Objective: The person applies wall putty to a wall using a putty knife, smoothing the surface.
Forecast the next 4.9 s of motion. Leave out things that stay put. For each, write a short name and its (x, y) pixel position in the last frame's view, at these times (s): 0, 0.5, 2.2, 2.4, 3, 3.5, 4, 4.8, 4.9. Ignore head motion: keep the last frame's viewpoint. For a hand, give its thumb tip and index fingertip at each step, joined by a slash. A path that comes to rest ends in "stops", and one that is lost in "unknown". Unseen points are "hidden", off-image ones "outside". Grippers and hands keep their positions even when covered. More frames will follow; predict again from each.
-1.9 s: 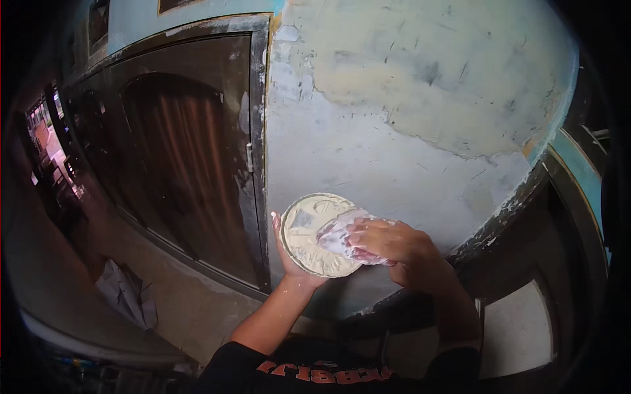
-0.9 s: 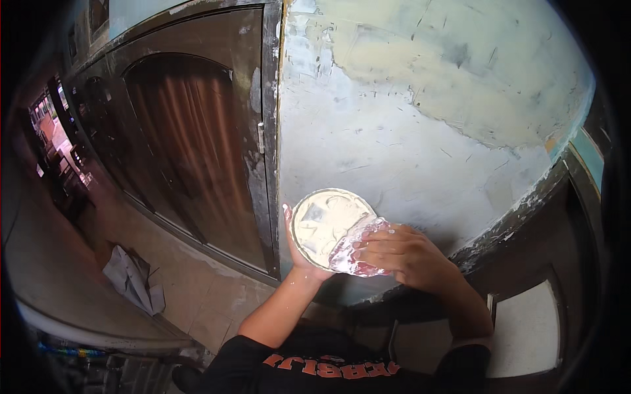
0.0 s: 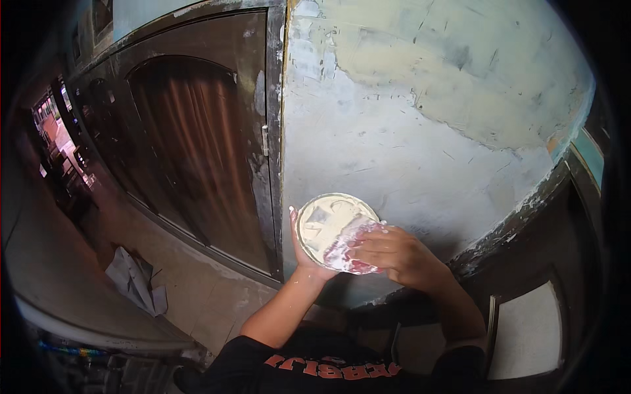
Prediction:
round tub of wall putty: (338, 232) (342, 229) (342, 206) (338, 207) (330, 209) hidden hidden (340, 216) (341, 216)
red putty scraper: (356, 244) (368, 229) (491, 18) outside outside (462, 10) outside (510, 59) (513, 48)
left hand: (291, 209)/(343, 199) (292, 204)/(345, 191) (290, 178)/(356, 167) (286, 179)/(355, 168) (281, 184)/(346, 169) unknown
right hand: (389, 264)/(355, 256) (398, 243)/(377, 234) (502, 44)/(481, 1) unknown

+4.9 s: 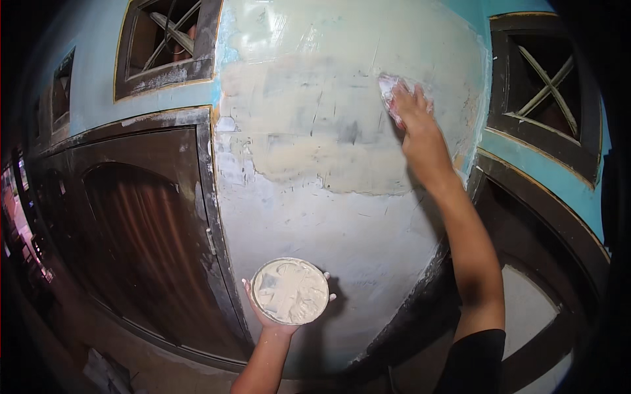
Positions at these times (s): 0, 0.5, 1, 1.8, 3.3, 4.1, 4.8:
round tub of wall putty: (291, 292) (296, 292) (303, 286) (323, 285) (316, 295) (313, 294) (309, 294)
red putty scraper: (403, 99) (388, 104) (446, 57) (420, 84) (418, 130) (446, 61) (427, 39)
left hand: (243, 279)/(293, 257) (249, 277)/(300, 258) (254, 272)/(305, 252) (273, 272)/(327, 250) (266, 285)/(316, 261) unknown
right hand: (413, 118)/(395, 85) (386, 123)/(375, 95) (447, 79)/(434, 52) (419, 102)/(408, 76) (424, 141)/(412, 113) (453, 82)/(441, 50) (428, 60)/(413, 31)

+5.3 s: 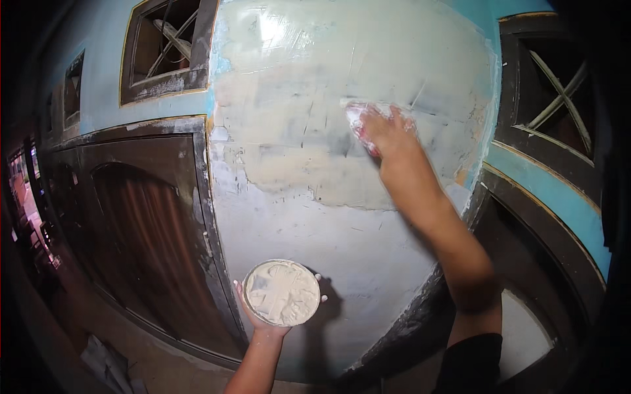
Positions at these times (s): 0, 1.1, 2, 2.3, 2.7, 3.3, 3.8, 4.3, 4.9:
round tub of wall putty: (282, 293) (282, 285) (285, 286) (289, 287) (287, 288) (292, 293) (306, 303) stops
red putty scraper: (380, 126) (427, 90) (386, 173) (425, 86) (393, 174) (405, 203) (368, 273) (326, 315) (326, 312)
left hand: (232, 282)/(282, 260) (235, 269)/(286, 251) (237, 268)/(291, 253) (242, 269)/(296, 253) (239, 271)/(293, 254) (245, 275)/(298, 259) (259, 281)/(318, 269) (264, 288)/(312, 279) (262, 286)/(308, 276)
right hand: (382, 137)/(367, 109) (428, 112)/(413, 84) (386, 194)/(375, 163) (428, 114)/(418, 80) (397, 190)/(387, 158) (403, 226)/(395, 197) (379, 290)/(372, 279) (356, 330)/(323, 323) (349, 332)/(321, 321)

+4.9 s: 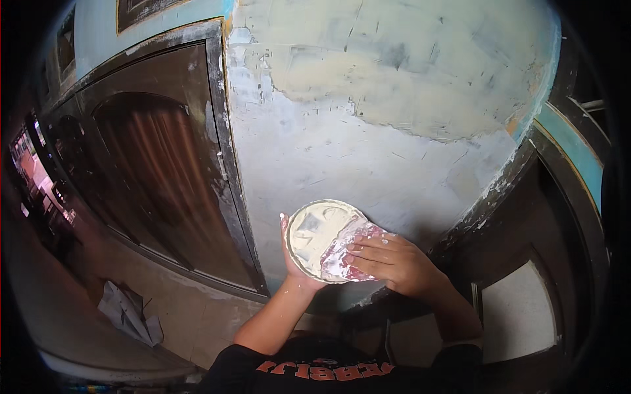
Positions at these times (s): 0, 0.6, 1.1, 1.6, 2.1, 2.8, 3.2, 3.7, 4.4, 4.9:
round tub of wall putty: (329, 241) (327, 239) (320, 234) (313, 240) (327, 237) (333, 232) (341, 231) (344, 234) (341, 234) (344, 239)
red putty scraper: (354, 250) (351, 251) (372, 196) (379, 184) (511, 125) (517, 74) (509, 81) (498, 99) (486, 112) (498, 82)
left hand: (282, 215)/(336, 206) (279, 215)/(328, 205) (270, 209)/(333, 197) (262, 215)/(329, 202) (278, 209)/(345, 200) (287, 204)/(350, 195) (294, 203)/(356, 195) (298, 204)/(360, 197) (298, 205)/(357, 200) (302, 206)/(365, 205)
right hand: (376, 275)/(349, 260) (381, 273)/(348, 261) (394, 205)/(381, 180) (400, 192)/(389, 162) (499, 154)/(505, 131) (511, 94)/(512, 64) (504, 106)/(499, 71) (490, 123)/(488, 91) (481, 139)/(479, 105) (492, 106)/(490, 73)

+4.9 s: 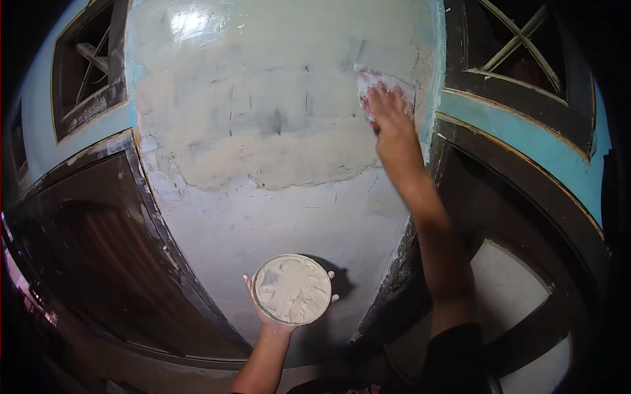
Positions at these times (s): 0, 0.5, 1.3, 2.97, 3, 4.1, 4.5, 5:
red putty scraper: (385, 95) (380, 67) (377, 149) (314, 301) (314, 300) (304, 299) (307, 300) (312, 304)
right hand: (386, 120)/(373, 91) (384, 95)/(368, 63) (379, 171)/(367, 145) (338, 309)/(313, 313) (340, 309)/(313, 312) (337, 308)/(306, 311) (340, 309)/(307, 311) (344, 312)/(314, 315)

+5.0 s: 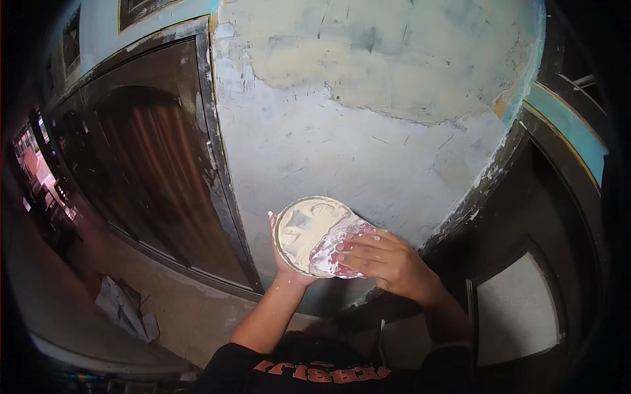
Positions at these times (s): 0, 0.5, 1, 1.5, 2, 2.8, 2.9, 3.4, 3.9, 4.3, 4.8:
round tub of wall putty: (317, 236) (322, 240) (334, 240) (326, 240) (324, 239) (322, 237) (323, 238) (325, 236) (321, 237) stops
red putty scraper: (342, 247) (348, 251) (390, 200) (466, 153) (488, 95) (479, 95) (475, 94) (473, 88) (470, 108) (447, 149) (451, 98)
left hand: (270, 214)/(317, 202) (274, 219)/(319, 204) (284, 214)/(339, 203) (281, 213)/(343, 204) unknown
right hand: (370, 270)/(340, 260) (377, 268)/(349, 261) (407, 212)/(398, 187) (469, 173)/(473, 154) (478, 115)/(479, 88) (471, 122)/(468, 91) (466, 120)/(462, 90) (466, 117)/(463, 85) (462, 134)/(460, 103) (440, 168)/(436, 139) (444, 125)/(439, 93)

